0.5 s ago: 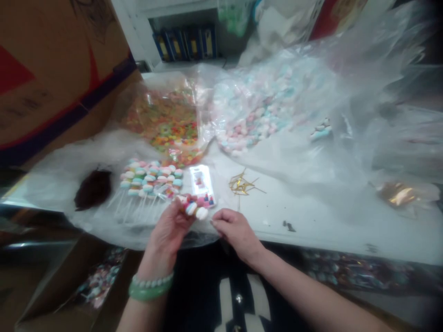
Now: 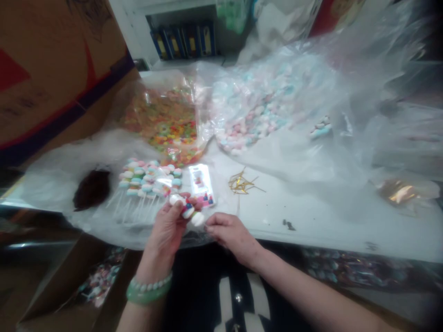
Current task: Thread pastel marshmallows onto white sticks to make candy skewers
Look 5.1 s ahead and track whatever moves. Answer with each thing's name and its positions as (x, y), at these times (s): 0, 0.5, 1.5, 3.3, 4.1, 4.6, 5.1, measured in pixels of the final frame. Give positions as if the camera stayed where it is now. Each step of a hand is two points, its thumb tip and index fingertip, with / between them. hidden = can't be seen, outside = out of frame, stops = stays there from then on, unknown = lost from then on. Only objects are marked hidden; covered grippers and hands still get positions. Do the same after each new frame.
marshmallow skewer in clear printed wrapper: (189, 212) (192, 210) (192, 210) (196, 226) (200, 212) (194, 210) (194, 213)
left hand: (186, 200)/(186, 196) (191, 201)/(190, 200) (184, 198)/(184, 204) (191, 219)/(202, 218) (191, 197)/(200, 199) (188, 196)/(188, 192) (172, 194)/(178, 192)

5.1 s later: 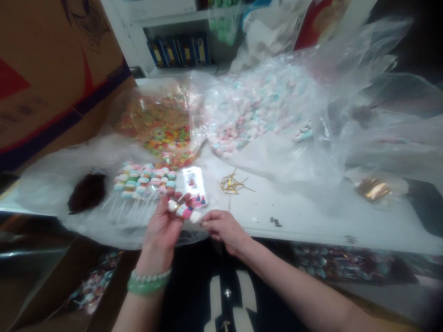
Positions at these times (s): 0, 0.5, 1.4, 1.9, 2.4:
marshmallow skewer in clear printed wrapper: (186, 212) (190, 213) (193, 205) (210, 202) (229, 199)
left hand: (165, 195)/(170, 193) (178, 197)/(190, 196) (181, 200)/(185, 202) unknown

